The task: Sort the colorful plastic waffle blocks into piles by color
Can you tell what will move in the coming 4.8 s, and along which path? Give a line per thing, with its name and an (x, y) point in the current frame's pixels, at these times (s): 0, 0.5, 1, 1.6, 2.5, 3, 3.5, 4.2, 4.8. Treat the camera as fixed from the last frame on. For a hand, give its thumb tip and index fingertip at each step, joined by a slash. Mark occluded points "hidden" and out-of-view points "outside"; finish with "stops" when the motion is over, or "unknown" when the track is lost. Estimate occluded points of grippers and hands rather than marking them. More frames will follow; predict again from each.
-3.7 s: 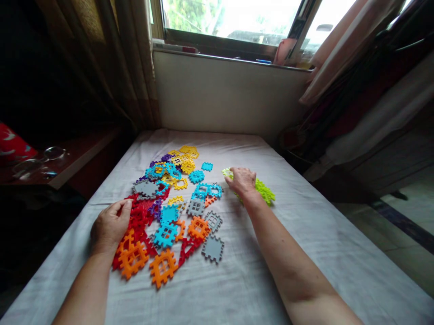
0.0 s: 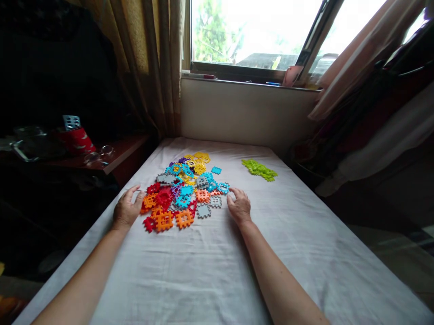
blue cutout waffle block: (223, 188) (229, 182) (242, 181) (243, 182) (244, 185) hidden hidden hidden hidden
blue window waffle block: (210, 188) (210, 188) (210, 188) (210, 188) (210, 188) (225, 183) (237, 184) hidden hidden
solid blue waffle block: (216, 171) (216, 171) (216, 171) (216, 171) (216, 171) (216, 171) (216, 171) (223, 169) (249, 185)
right hand: (229, 196)/(226, 188) (228, 186)/(229, 181) (224, 183)/(225, 181) (250, 180)/(247, 181) (214, 189)/(215, 184) (228, 187)/(229, 182) (233, 182)/(236, 174) (226, 175)/(227, 174) (252, 184)/(253, 185)

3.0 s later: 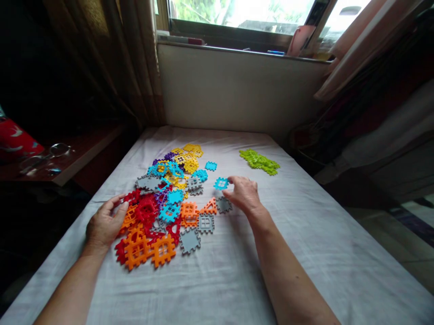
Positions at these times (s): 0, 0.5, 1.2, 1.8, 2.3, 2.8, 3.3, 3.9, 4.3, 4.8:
blue window waffle block: (222, 184) (236, 183) hidden hidden hidden hidden hidden hidden hidden hidden
solid blue waffle block: (211, 166) (211, 166) (219, 166) (250, 184) (252, 184) hidden hidden hidden hidden hidden
blue waffle block: (200, 176) (200, 176) (200, 176) (200, 176) (200, 176) (244, 172) hidden hidden hidden hidden
solid blue waffle block: hidden hidden hidden hidden hidden (203, 175) (203, 175) (211, 174) (255, 184) (253, 186)
right hand: (225, 189)/(227, 182) (231, 182)/(234, 171) (223, 173)/(223, 172) (254, 183)/(254, 184) (203, 181)/(199, 174) (242, 176)/(246, 173) (220, 178)/(220, 172) (211, 180)/(213, 173) (253, 187)/(261, 183) (251, 188)/(257, 182)

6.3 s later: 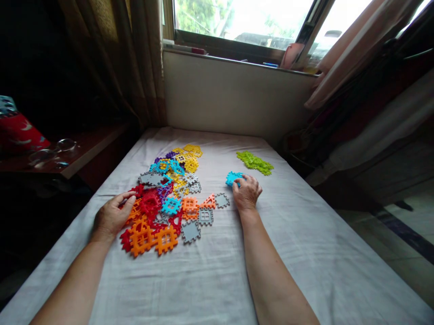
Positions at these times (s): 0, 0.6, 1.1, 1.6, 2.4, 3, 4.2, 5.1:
blue window waffle block: (172, 206) (172, 206) (214, 186) (239, 189) stops
blue cutout waffle block: (176, 166) (176, 166) (176, 166) (176, 166) (177, 166) (225, 175) hidden hidden
left hand: (133, 197)/(134, 195) (133, 198)/(134, 195) (132, 198)/(134, 196) (133, 197)/(134, 197) (132, 198)/(135, 196) (131, 197)/(134, 196) (152, 177)/(148, 183) (148, 172)/(143, 170)
right hand: (235, 183)/(233, 183) (172, 215)/(174, 203) (214, 193)/(216, 188) (239, 196)/(241, 192) (178, 176)/(181, 172) (228, 175)/(225, 172) (259, 188)/(255, 187) (259, 186)/(254, 186)

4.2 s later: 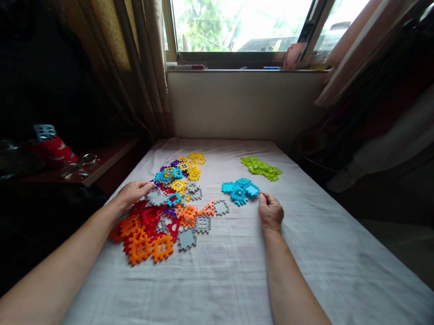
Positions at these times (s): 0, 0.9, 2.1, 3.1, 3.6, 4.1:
blue waffle block: (160, 178) (155, 177) (229, 184) hidden hidden hidden
blue waffle block: (176, 172) (176, 172) (176, 172) (183, 171) (238, 182) hidden
left hand: (154, 185)/(153, 190) (154, 180)/(150, 178) (234, 180)/(229, 179) (184, 176)/(180, 169) (243, 186)/(237, 175) (195, 175)/(192, 168)

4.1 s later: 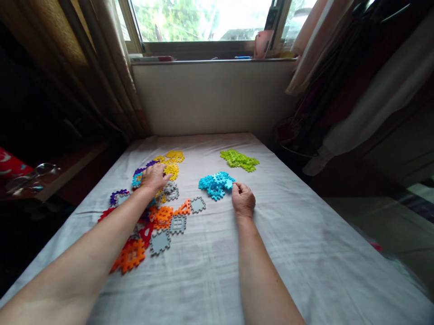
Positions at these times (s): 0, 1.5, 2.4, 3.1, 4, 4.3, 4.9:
blue cutout waffle block: (147, 202) (147, 202) (197, 184) hidden hidden hidden hidden
pile of blue waffle blocks: (217, 184) (217, 184) (217, 184) (213, 184) (200, 162) (204, 163) (204, 163)
left hand: (170, 175)/(167, 168) (195, 196)/(196, 184) (202, 191)/(201, 178) (191, 215)/(193, 202) (184, 208)/(187, 202) (146, 187)/(162, 187) (96, 194)/(112, 195)
right hand: (235, 185)/(232, 184) (235, 185)/(232, 184) (235, 185)/(232, 185) (206, 200)/(216, 180) (197, 166)/(205, 158) (184, 165)/(186, 158) (160, 158)/(169, 154)

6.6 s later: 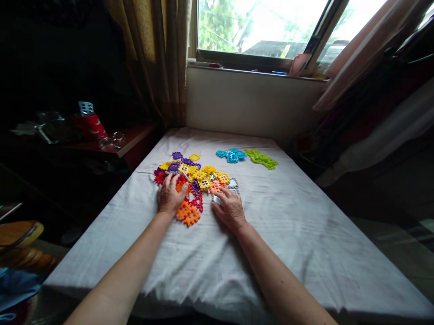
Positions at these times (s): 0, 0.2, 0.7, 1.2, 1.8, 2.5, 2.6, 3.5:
orange window waffle block: (189, 213) (189, 213) (189, 213) (251, 195) (253, 198) stops
orange window waffle block: hidden (200, 195) (200, 195) (200, 195) (201, 197) (257, 194) (257, 193) (254, 196)
orange cutout waffle block: hidden (177, 199) (177, 199) (177, 199) (177, 199) (177, 199) (177, 198) (187, 194)
left hand: (187, 184)/(180, 176) (169, 177)/(168, 171) (162, 179)/(161, 175) (176, 185)/(176, 182) (171, 184)/(171, 186) (181, 207)/(177, 191) (181, 206)/(177, 191) (185, 191)/(185, 196)
right hand: (214, 202)/(213, 195) (206, 209)/(205, 205) (183, 224)/(182, 209) (245, 194)/(250, 190) (200, 202)/(199, 197) (251, 193)/(258, 192) (252, 195)/(258, 192) (212, 196)/(211, 191)

